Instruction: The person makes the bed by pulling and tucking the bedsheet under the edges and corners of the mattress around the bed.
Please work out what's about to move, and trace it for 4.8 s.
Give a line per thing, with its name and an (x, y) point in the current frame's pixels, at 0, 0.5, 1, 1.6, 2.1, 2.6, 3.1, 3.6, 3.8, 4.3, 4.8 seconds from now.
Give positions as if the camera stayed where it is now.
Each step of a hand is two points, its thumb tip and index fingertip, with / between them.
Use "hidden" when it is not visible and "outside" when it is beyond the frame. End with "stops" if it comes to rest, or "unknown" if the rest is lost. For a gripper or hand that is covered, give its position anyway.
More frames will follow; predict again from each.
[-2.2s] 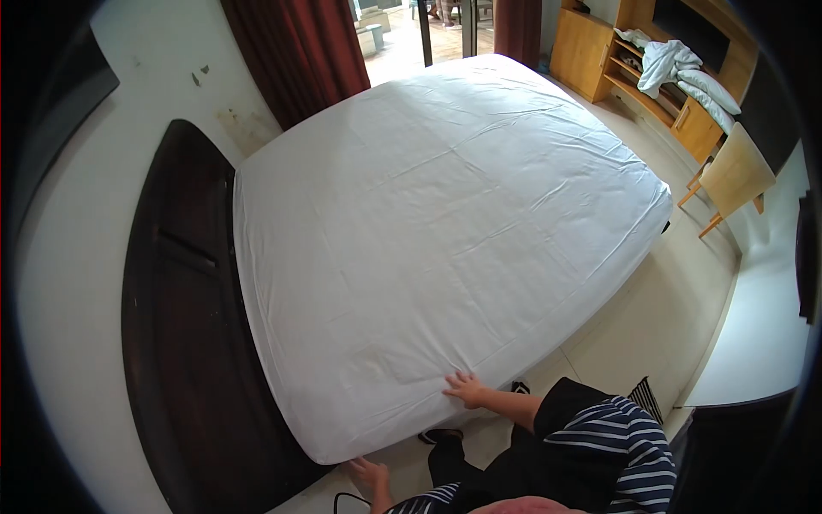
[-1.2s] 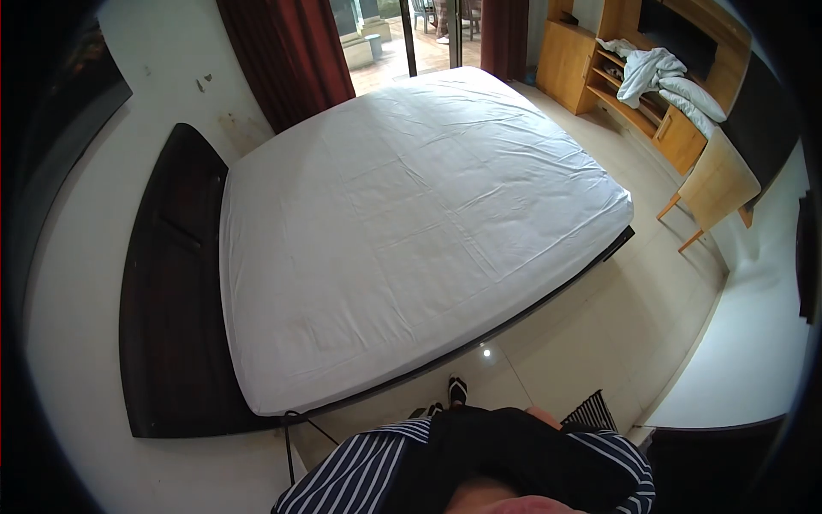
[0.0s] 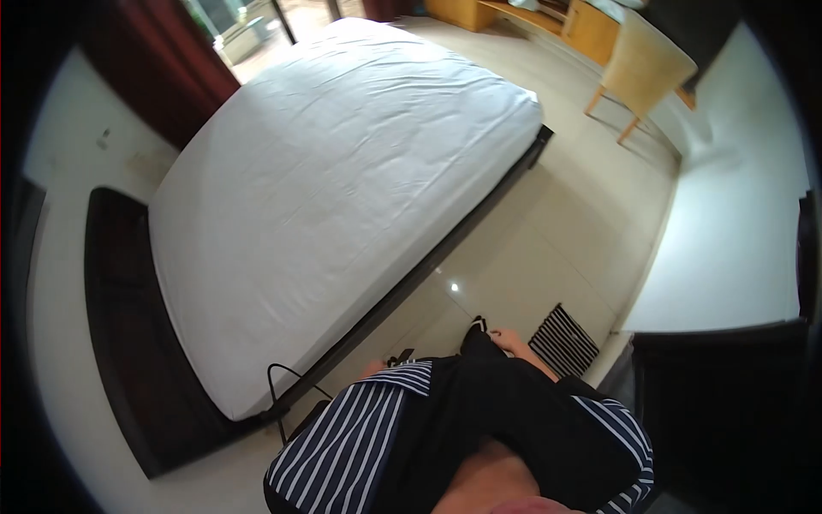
left hand: (385, 365)/(385, 362) (457, 285)/(458, 283) (472, 219)/(471, 221) (564, 169)/(561, 171) (567, 128)/(569, 131) (560, 103)/(559, 107) (544, 73)/(542, 76) (489, 61)/(489, 66) (461, 34)/(461, 38) (432, 26)/(431, 30) (391, 23)/(390, 26)
right hand: (492, 339)/(492, 331) (558, 315)/(556, 316) (578, 238)/(576, 241) (635, 204)/(633, 207) (629, 150)/(626, 152) (611, 118)/(608, 121) (567, 58)/(565, 61) (510, 32)/(507, 35) (501, 27)/(499, 30) (450, 4)/(448, 7) outside/(407, 2)

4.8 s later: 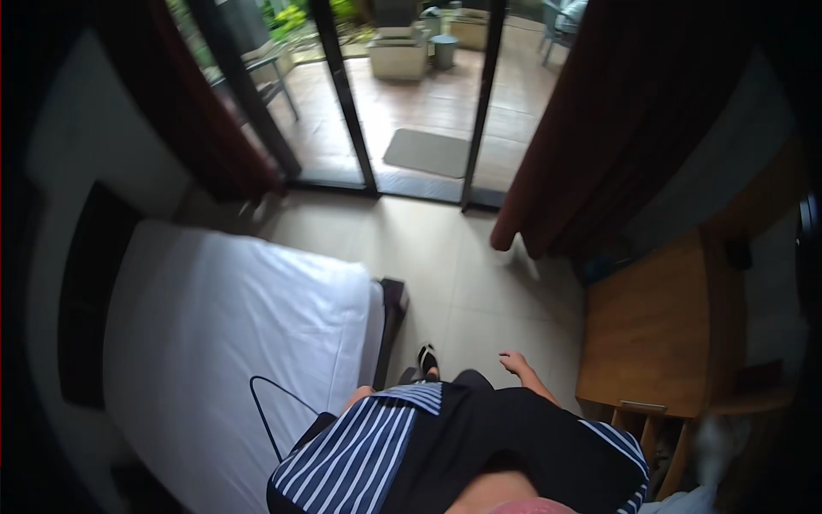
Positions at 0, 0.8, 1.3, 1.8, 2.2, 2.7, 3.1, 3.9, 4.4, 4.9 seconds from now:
white bedsheet: (225, 341) (225, 341) (225, 341) (225, 341) (225, 341) (225, 341) (225, 341) (225, 341) (97, 214) (97, 210)
left hand: (377, 393)/(376, 391) (383, 255)/(384, 256) (345, 240)/(347, 242) (304, 185)/(305, 187) (260, 189)/(263, 193) (175, 159)/(177, 163) (163, 145)/(166, 148) (125, 141)/(124, 146) (122, 155)/(120, 161) (110, 162)/(111, 165)
right hand: (500, 361)/(499, 354) (474, 200)/(473, 201) (386, 168)/(382, 169) (320, 120)/(318, 125) (265, 119)/(263, 123) (239, 118)/(241, 122) (186, 100)/(186, 104) (132, 130)/(135, 134) (115, 162)/(119, 163) (114, 164)/(115, 168)

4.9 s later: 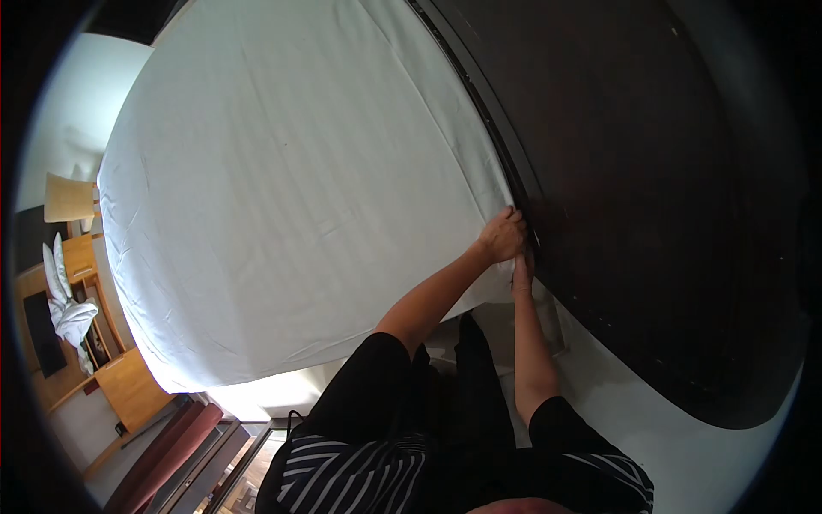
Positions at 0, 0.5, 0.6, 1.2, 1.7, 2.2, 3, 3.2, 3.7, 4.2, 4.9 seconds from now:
white bedsheet: (283, 199) (287, 206) (291, 200) (299, 198) (301, 204) (267, 221) (268, 198) (268, 197) (261, 141) (261, 107) (269, 102)
left hand: (521, 243)/(516, 238) (529, 250)/(521, 242) (527, 254)/(521, 244) (471, 307)/(485, 283) (457, 282)/(458, 253) (373, 243)/(357, 221) (374, 241)/(362, 218) (377, 222)/(363, 199) (441, 70)/(445, 57) (430, 56)/(436, 53) (440, 62)/(441, 56)
right hand: (517, 245)/(523, 232) (525, 252)/(525, 246) (524, 251)/(524, 246) (527, 250)/(517, 244) (523, 239)/(515, 237) (522, 280)/(522, 277) (453, 130)/(462, 107) (452, 128)/(459, 104) (453, 127)/(458, 104) (452, 122)/(456, 99) (444, 79)/(453, 79)

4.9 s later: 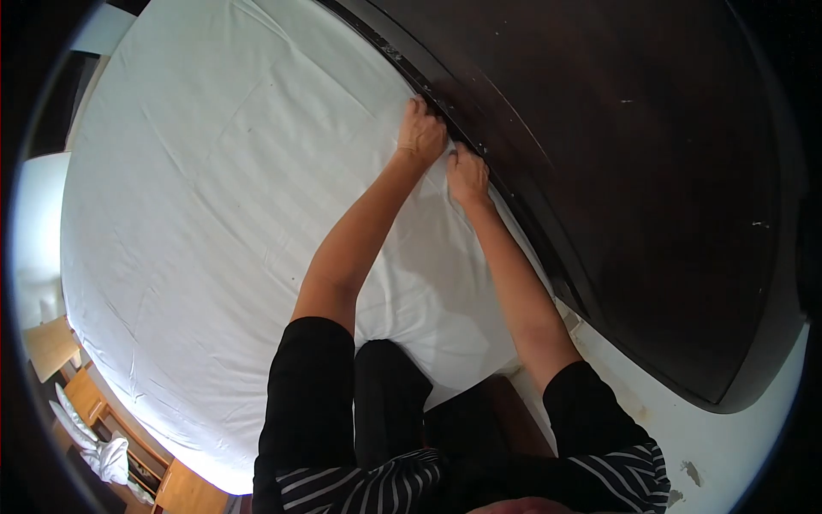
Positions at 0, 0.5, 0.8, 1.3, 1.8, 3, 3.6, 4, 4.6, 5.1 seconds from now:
white bedsheet: (244, 238) (251, 237) (257, 234) (265, 236) (266, 239) (281, 241) (259, 240) (261, 246) (246, 247) (234, 251)
left hand: (439, 128)/(436, 117) (436, 129)/(441, 121) (429, 136)/(435, 129) (441, 136)/(461, 131) (441, 139)/(444, 136) (448, 136)/(454, 129) (464, 165)/(460, 149) (460, 160)/(462, 149) (432, 120)/(427, 113) (417, 107)/(414, 103)
right hand: (451, 153)/(457, 146) (461, 157)/(463, 147) (461, 166)/(467, 153) (456, 190)/(459, 188) (457, 201)/(457, 192) (450, 223)/(462, 197) (464, 184)/(482, 176) (511, 239)/(510, 225) (508, 241)/(506, 226) (434, 177)/(448, 151)

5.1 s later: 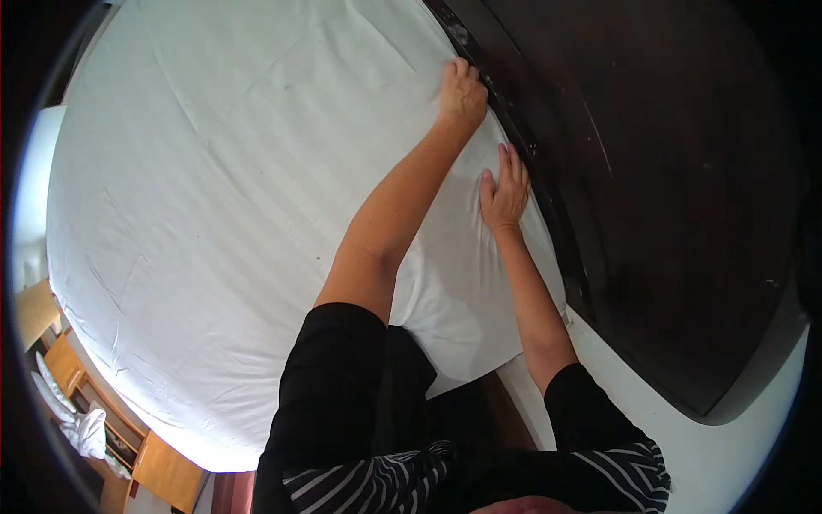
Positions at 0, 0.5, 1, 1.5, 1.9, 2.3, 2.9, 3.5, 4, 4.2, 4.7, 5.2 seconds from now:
white bedsheet: (250, 225) (232, 176) (235, 189) (235, 189) (235, 189) (235, 189) (207, 28) (211, 42) (216, 34) (219, 33) (225, 28) (214, 46)
left hand: (478, 96)/(474, 91) (282, 29)/(274, 12) (276, 36)/(268, 17) (278, 39)/(271, 21) (288, 43)/(281, 24) (287, 42)/(280, 24) outside outside outside outside outside outside/(405, 1)
right hand: (487, 173)/(504, 148) (483, 168)/(501, 143) (481, 164)/(499, 141) (368, 19)/outside (371, 20)/outside (376, 27)/outside (399, 16)/outside (425, 31)/(436, 21) (436, 21)/(441, 17) (415, 29)/(427, 14) (411, 31)/(432, 24) (414, 40)/(437, 27)

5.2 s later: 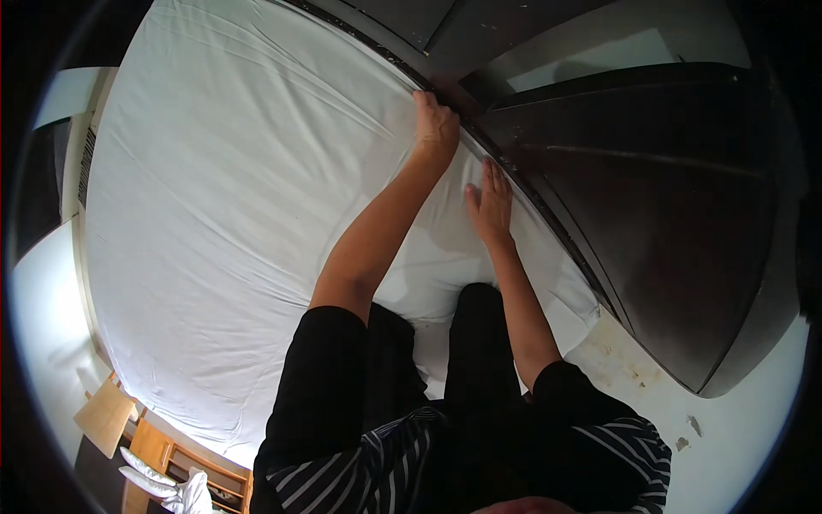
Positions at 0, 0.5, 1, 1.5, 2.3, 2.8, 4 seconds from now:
white bedsheet: (270, 225) (271, 220) (267, 228) (259, 223) (258, 233) (259, 237) (247, 229)
left hand: (446, 124)/(442, 122) (467, 152)/(464, 141) (426, 113)/(426, 100) (392, 92)/(393, 84) (398, 90)/(390, 80) (367, 64)/(364, 60) (318, 24)/(315, 23)
right hand: (469, 184)/(486, 161) (478, 173)/(485, 160) (442, 149)/(439, 126) (414, 121)/(407, 101) (393, 128)/(407, 88) (396, 125)/(405, 88) (398, 122)/(408, 85)

